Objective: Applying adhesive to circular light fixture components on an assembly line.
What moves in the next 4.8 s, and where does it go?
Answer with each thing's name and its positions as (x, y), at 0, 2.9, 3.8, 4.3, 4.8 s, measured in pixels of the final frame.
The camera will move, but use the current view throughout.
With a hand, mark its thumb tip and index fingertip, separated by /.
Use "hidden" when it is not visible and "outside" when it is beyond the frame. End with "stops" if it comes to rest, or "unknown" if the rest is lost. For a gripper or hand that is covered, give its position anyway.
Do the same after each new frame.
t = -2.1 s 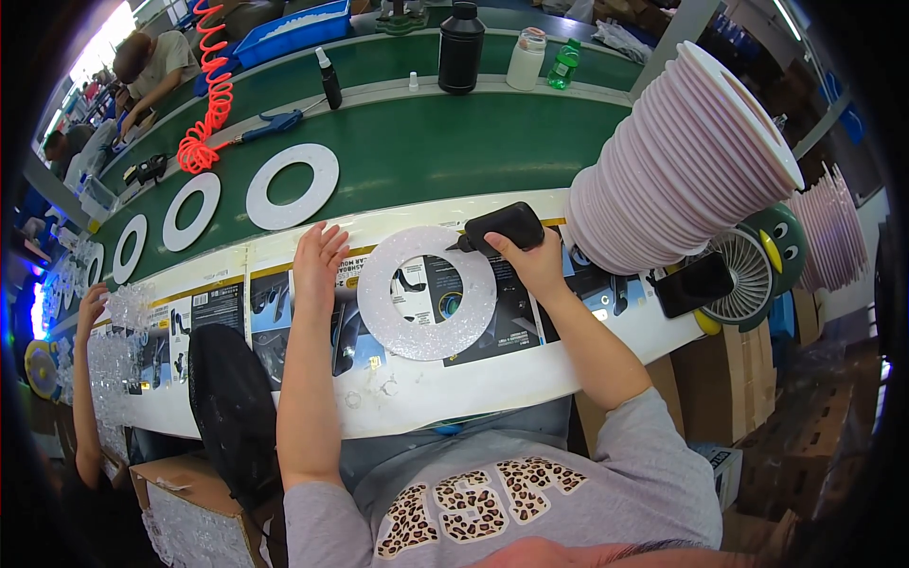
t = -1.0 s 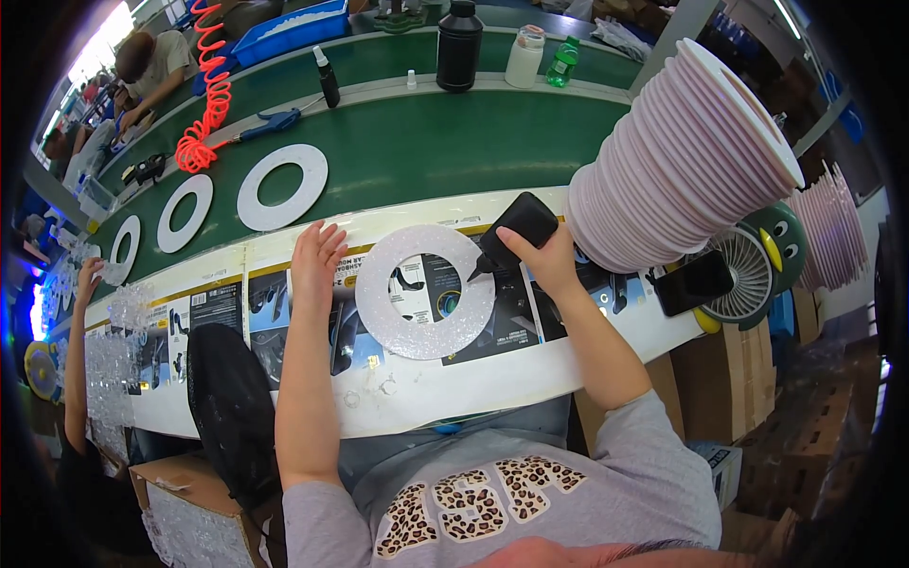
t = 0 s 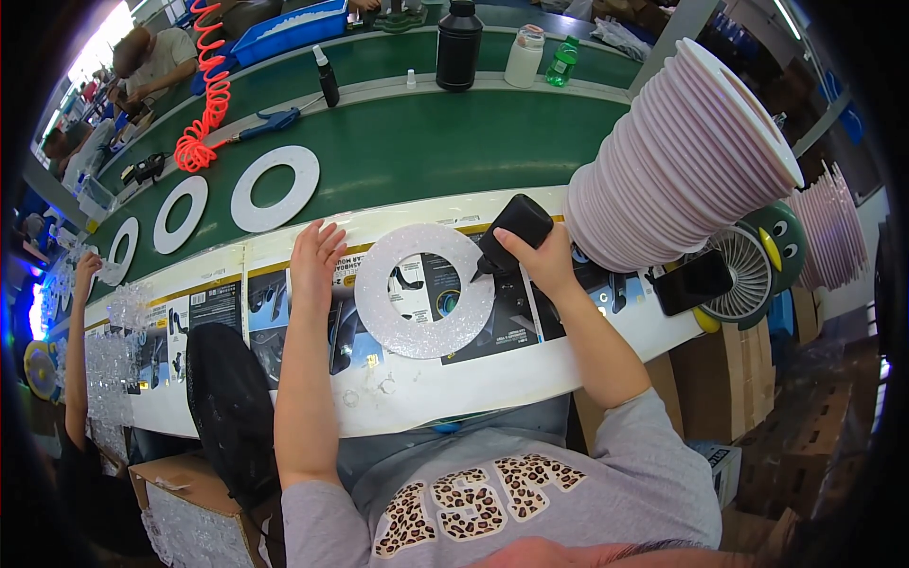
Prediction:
black glue bottle: (514, 236) (499, 257) (518, 239) (529, 229) (513, 230)
white glittery ring: (423, 290) (423, 290) (423, 290) (428, 289) (457, 323)
right hand: (498, 236)/(504, 233) (480, 267)/(486, 259) unknown

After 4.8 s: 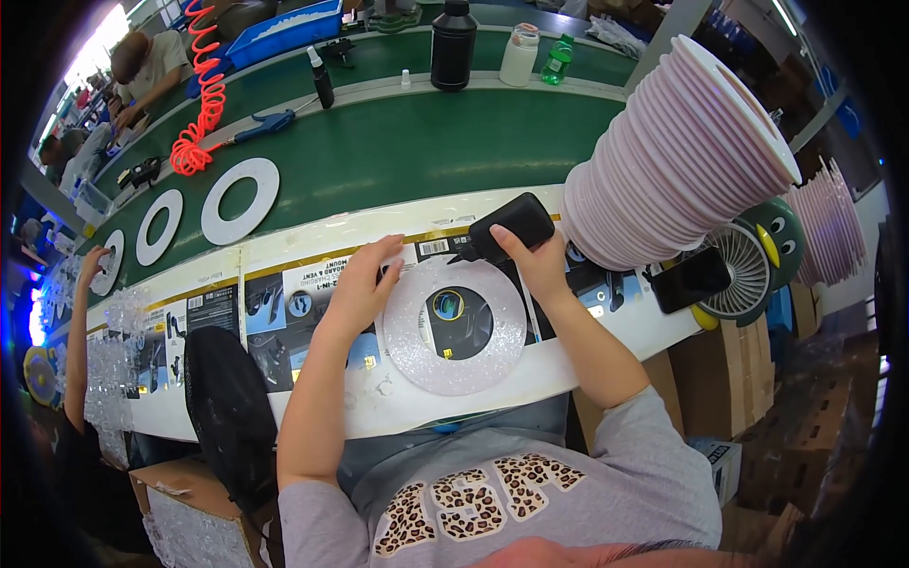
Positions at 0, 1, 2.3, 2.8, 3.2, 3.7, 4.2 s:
black glue bottle: (510, 230) (501, 231) (495, 232) (490, 240) (489, 240) (505, 231) (503, 232)
left hand: (401, 267)/(400, 241) (383, 251)/(380, 229) unknown
right hand: (497, 233)/(498, 224) (485, 238)/(487, 230) (479, 241)/(482, 234) (476, 250)/(477, 241) (475, 251)/(478, 243) (492, 234)/(495, 232) (490, 235)/(493, 233)

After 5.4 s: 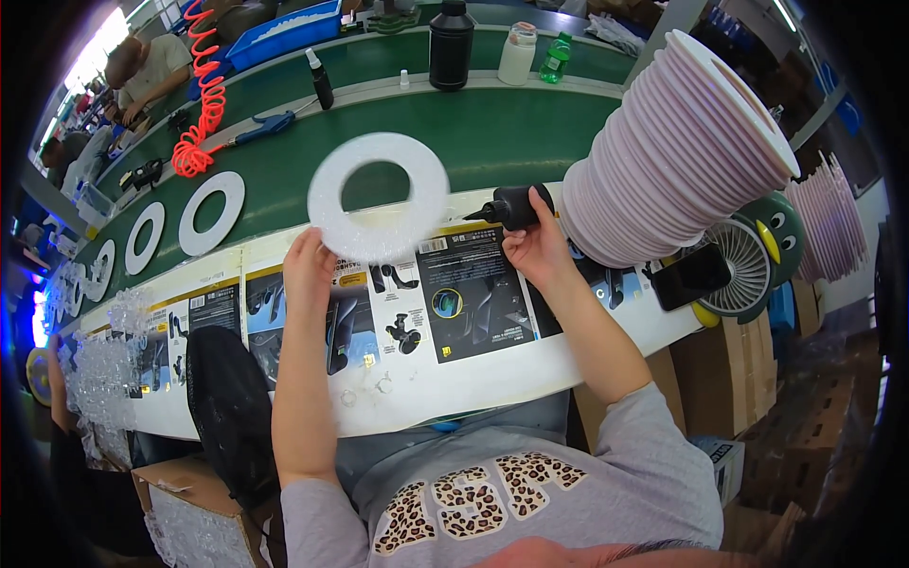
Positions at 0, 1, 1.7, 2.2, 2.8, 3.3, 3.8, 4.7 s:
black glue bottle: (518, 207) (512, 187) (525, 177) (519, 184) stops
white glittery ring: (378, 196) (329, 165) stops
small whitish scrap: hidden hidden hidden hidden (389, 258) (433, 247) (441, 262) (408, 262)
left hand: (323, 232)/(332, 227) (365, 227)/(368, 227) (138, 446)/(137, 445) (151, 456)/(150, 456) (379, 270)/(384, 260) (428, 259)/(428, 255) (437, 264)/(433, 265) (403, 267)/(405, 262)
right hand: (532, 191)/(516, 201) (536, 187)/(521, 191) (543, 184)/(519, 181) (540, 190)/(522, 189) stops

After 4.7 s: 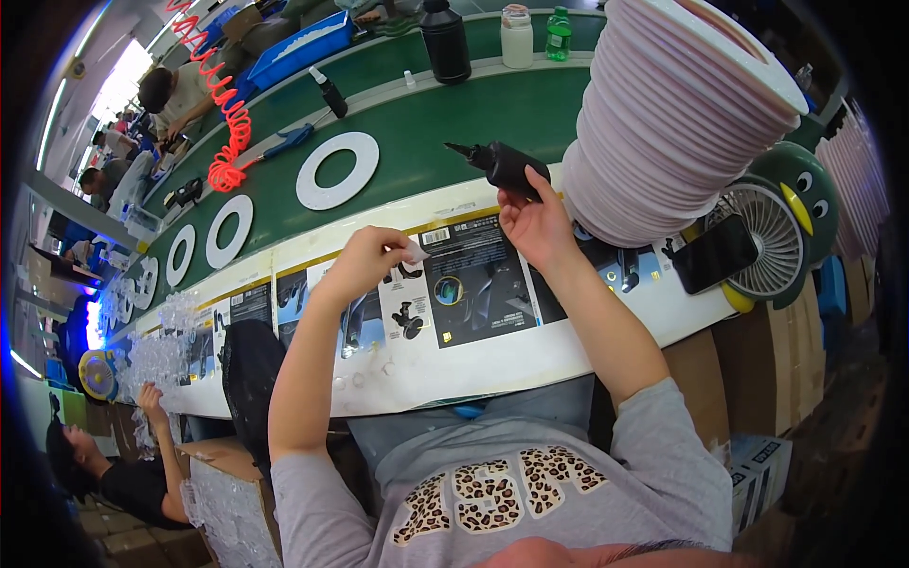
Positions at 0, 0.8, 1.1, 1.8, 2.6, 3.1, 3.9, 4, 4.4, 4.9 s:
small whitish scrap: (412, 254) (409, 264) (416, 264) (416, 267) (442, 261) hidden hidden hidden hidden hidden
left hand: (406, 259)/(409, 255) (401, 265)/(401, 262) (407, 274)/(410, 266) (410, 266)/(409, 260) (433, 266)/(434, 264) (415, 280)/(415, 278) (456, 411)/(456, 404) (447, 362)/(449, 354) (449, 160)/(451, 147) (309, 291)/(308, 278)

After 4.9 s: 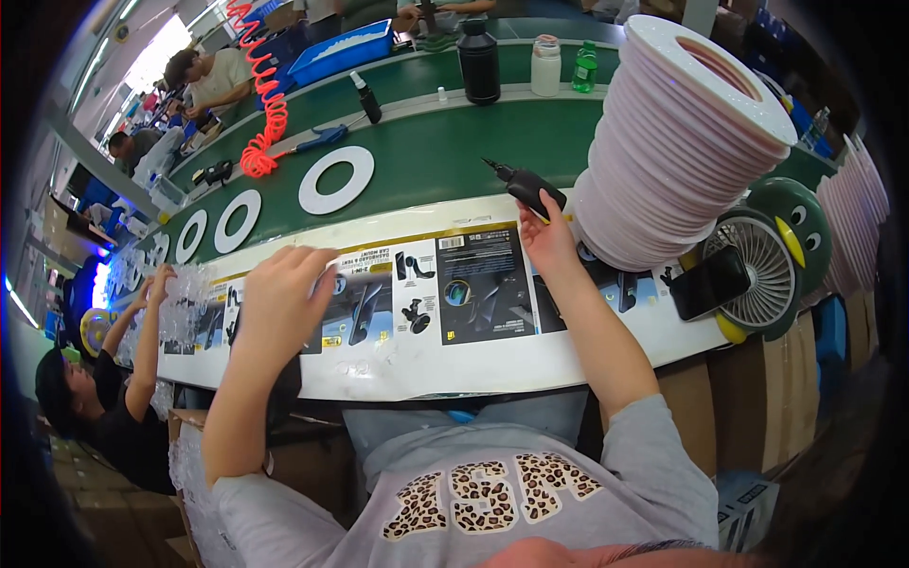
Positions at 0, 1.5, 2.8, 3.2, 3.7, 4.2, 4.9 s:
white wiping sheet: hidden hidden hidden hidden (167, 444) (271, 279) (452, 286)
left hand: (328, 272)/(329, 260) (198, 437)/(194, 436) (183, 438)/(182, 440) (180, 428)/(176, 431) (148, 434)/(146, 432) (250, 301)/(251, 289) (447, 333)/(453, 300)
right hand: (541, 192)/(523, 199) (555, 185)/(551, 174) (532, 198)/(539, 182) (538, 201)/(546, 183) (521, 205)/(532, 186) stops

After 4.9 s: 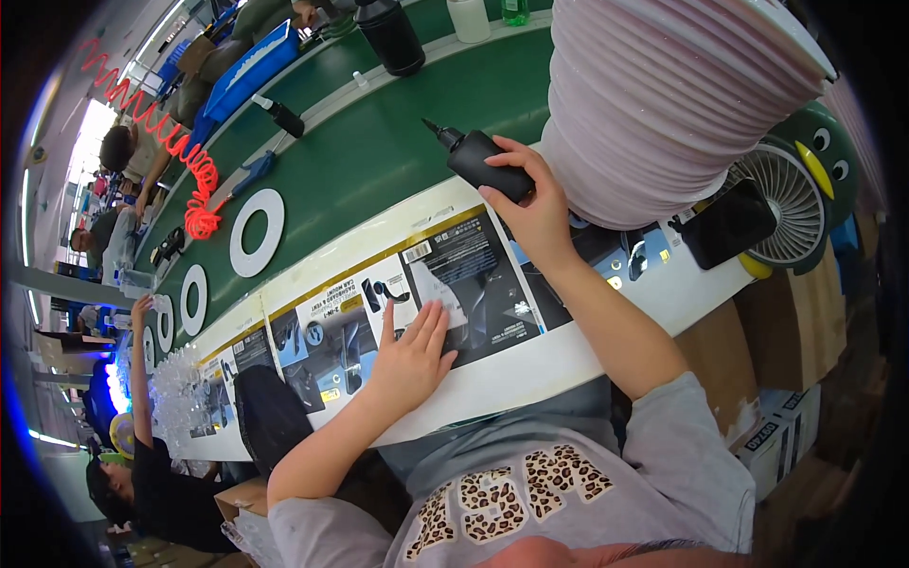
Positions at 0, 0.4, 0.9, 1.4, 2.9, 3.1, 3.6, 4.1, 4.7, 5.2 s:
white wiping sheet: (438, 297) (439, 239) (410, 220) (394, 221) (317, 277) (384, 348) (449, 433) hidden hidden hidden
small stack of white rings: (767, 21) (767, 21) (767, 21) (767, 21) (767, 21) (767, 21) (767, 21) (767, 21) outside outside
left hand: (448, 350)/(443, 313) (457, 289)/(448, 255) (427, 259)/(418, 232) (422, 258)/(406, 231) (331, 291)/(329, 287) (386, 369)/(387, 362) (449, 461)/(451, 456) (458, 444)/(463, 428) (714, 80)/outside (691, 34)/outside
right hand: (488, 190)/(492, 163) (491, 187)/(495, 161) (490, 190)/(493, 164) (491, 184)/(496, 158) (491, 182)/(495, 156) (494, 181)/(498, 155) (502, 161)/(497, 151) (531, 144)/(495, 157) (516, 149)/(484, 161) (516, 148)/(484, 161)

